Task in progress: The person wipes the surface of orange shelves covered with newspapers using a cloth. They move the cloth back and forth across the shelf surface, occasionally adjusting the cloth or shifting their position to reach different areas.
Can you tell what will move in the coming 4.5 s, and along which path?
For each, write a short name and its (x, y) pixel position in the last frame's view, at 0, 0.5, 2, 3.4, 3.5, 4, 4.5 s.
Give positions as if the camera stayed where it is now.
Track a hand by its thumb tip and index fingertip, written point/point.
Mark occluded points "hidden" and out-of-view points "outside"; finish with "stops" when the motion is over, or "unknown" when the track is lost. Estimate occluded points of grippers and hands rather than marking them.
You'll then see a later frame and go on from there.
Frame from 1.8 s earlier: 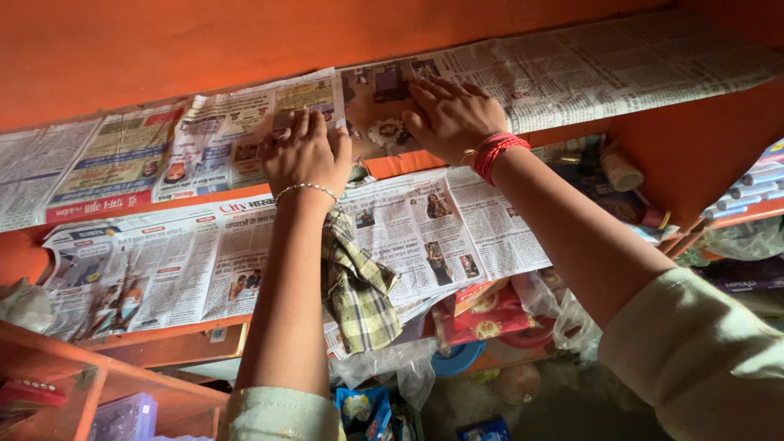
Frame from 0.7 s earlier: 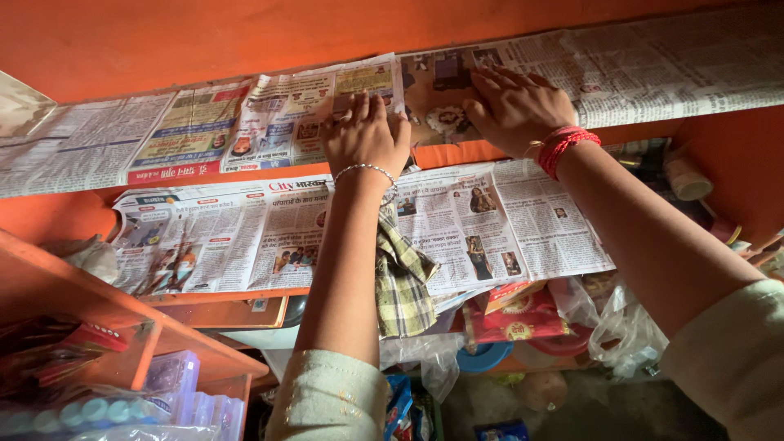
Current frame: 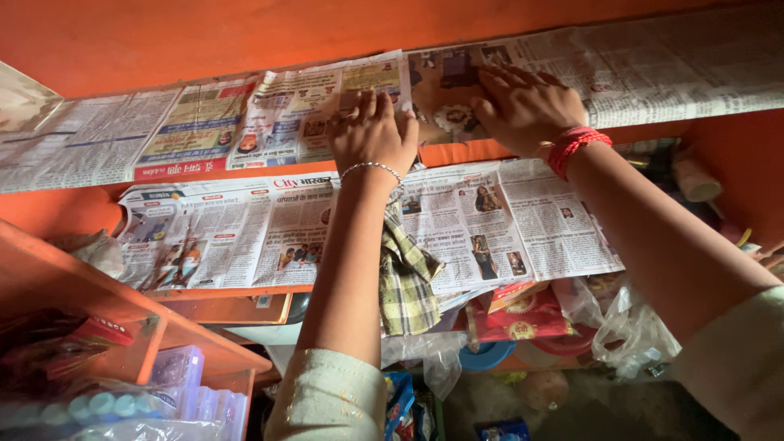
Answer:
green plaid cloth: (407, 272) (407, 272) (432, 197) (488, 66) (481, 104) (608, 82) (535, 105)
left hand: (407, 112)/(380, 90) (395, 158)/(381, 124) (411, 175)/(403, 137) (453, 95)/(417, 90) (443, 104)/(425, 89) (445, 103)/(406, 73) (451, 107)/(413, 75)
right hand: (477, 96)/(488, 64) (469, 116)/(469, 81) (443, 171)/(438, 138) (509, 40)/outside (463, 83)/(482, 28) (598, 64)/(584, 38) (474, 103)/(473, 58)

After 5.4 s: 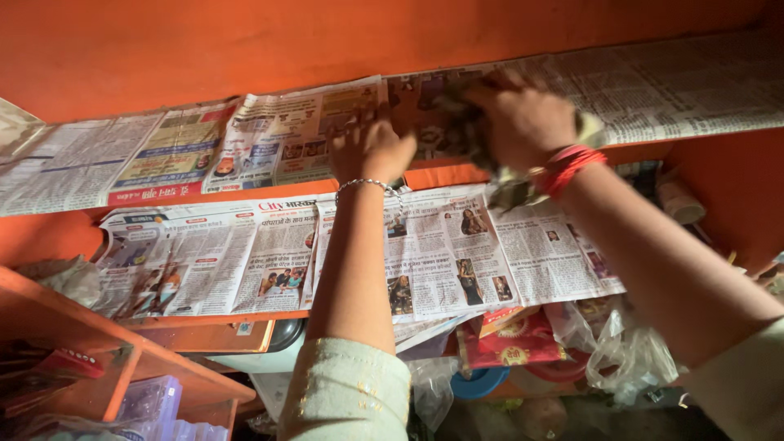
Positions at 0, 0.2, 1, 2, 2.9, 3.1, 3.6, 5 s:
green plaid cloth: (502, 135) (578, 132) (489, 108) (423, 122) (611, 69) (442, 84) (531, 89) (577, 78)
right hand: (489, 132)/(474, 101) (559, 96)/(548, 73) (495, 102)/(487, 72) (451, 130)/(432, 112) (632, 51)/(631, 8) (458, 93)/(454, 58) (546, 106)/(536, 100) (578, 95)/(564, 78)

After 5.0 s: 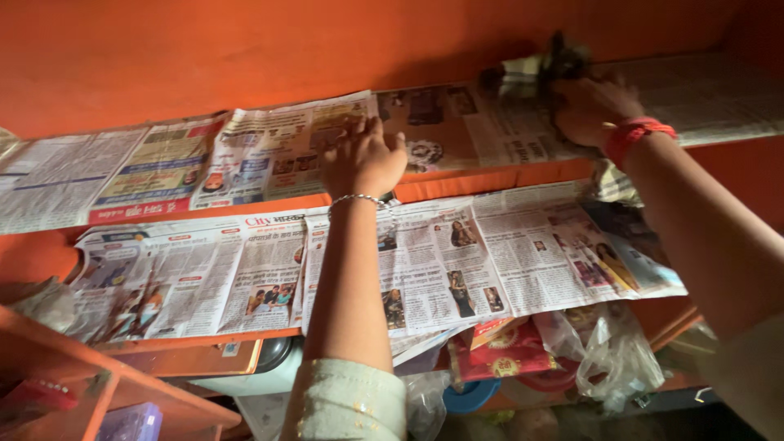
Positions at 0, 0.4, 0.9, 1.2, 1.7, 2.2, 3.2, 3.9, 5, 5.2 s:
green plaid cloth: (557, 92) (690, 100) (436, 77) (404, 130) (433, 131) (225, 132) (186, 164) (352, 141) (300, 121) (335, 156)
left hand: (397, 135)/(369, 114) (398, 136)/(370, 115) (391, 140)/(369, 127) (403, 147)/(392, 150) (257, 160)/(258, 149) (237, 171)/(237, 189) (157, 187)/(156, 178) (161, 186)/(158, 172) (235, 170)/(234, 159) (262, 166)/(263, 162)
right hand: (558, 108)/(545, 92) (678, 106)/(689, 86) (481, 99)/(458, 50) (385, 140)/(374, 117) (426, 142)/(419, 114) (232, 163)/(219, 126) (163, 188)/(142, 155) (295, 155)/(294, 131) (293, 138)/(287, 112) (312, 167)/(309, 145)

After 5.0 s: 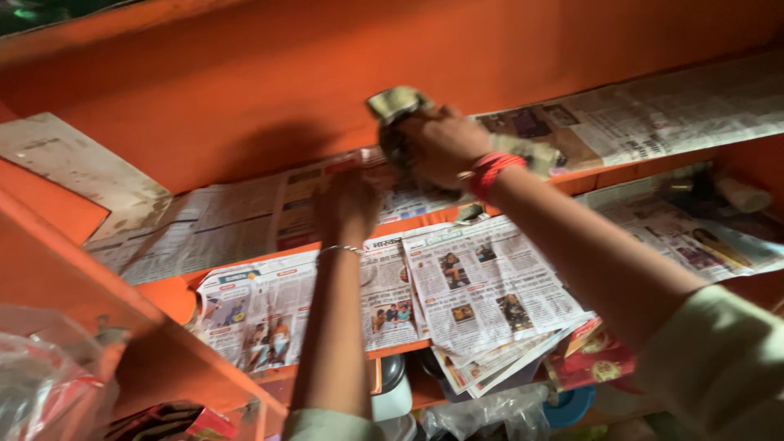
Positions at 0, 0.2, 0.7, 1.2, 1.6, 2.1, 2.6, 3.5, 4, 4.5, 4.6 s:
green plaid cloth: (423, 137) (453, 166) (544, 135) (606, 130) (557, 141) (706, 104) (749, 105) (604, 113) (633, 109) (648, 71) (610, 68)
left hand: (361, 189)/(354, 180) (392, 181)/(386, 179) (433, 171)/(420, 186) (502, 161)/(489, 160) (511, 162)/(493, 165) (505, 160)/(488, 155) (504, 160)/(484, 163) (519, 163)/(496, 174) (516, 156)/(494, 157) (518, 149)/(498, 156) (523, 150)/(502, 160)
right hand: (419, 152)/(409, 131) (435, 177)/(426, 159) (544, 137)/(532, 113) (599, 141)/(599, 123) (567, 160)/(549, 136) (708, 116)/(694, 104) outside/(767, 96) (594, 125)/(595, 110) (639, 114)/(634, 103) (656, 77)/(659, 55) (632, 74)/(622, 52)

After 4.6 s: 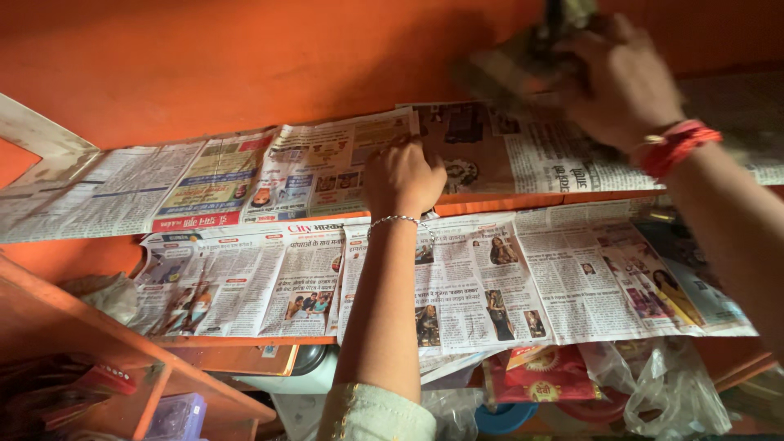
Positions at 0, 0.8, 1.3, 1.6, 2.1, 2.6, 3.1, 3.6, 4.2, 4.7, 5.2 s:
green plaid cloth: (545, 67) (548, 142) (550, 143) (544, 141) (554, 144) (600, 139) (680, 120) (747, 119) (536, 156) (588, 123) (699, 99)
right hand: (568, 79)/(561, 50) (477, 137)/(476, 112) (479, 140)/(479, 112) (489, 135)/(478, 115) (487, 145)/(488, 118) (554, 135)/(545, 115) (688, 123)/(689, 94) (591, 125)/(584, 92) (480, 147)/(457, 125) (586, 125)/(567, 98) (536, 120)/(525, 96)

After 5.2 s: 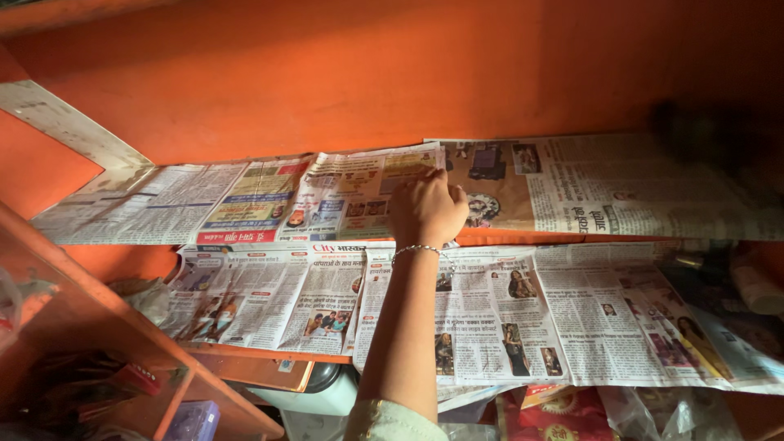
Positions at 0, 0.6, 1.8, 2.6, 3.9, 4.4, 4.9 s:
green plaid cloth: (717, 141) (708, 133) (654, 148) (466, 127) (369, 171) (417, 170) (339, 209)
left hand: (453, 187)/(439, 185) (454, 188)/(437, 191) (457, 183)/(448, 203) (313, 157)/(301, 146) (292, 205)/(270, 191) (290, 206)/(271, 193) (284, 209)/(278, 196)
right hand: (555, 153)/(545, 130) (599, 149)/(611, 148) (647, 154)/(641, 126) (466, 134)/(449, 102) (333, 173)/(337, 157) (409, 166)/(401, 143) (291, 208)/(278, 193)

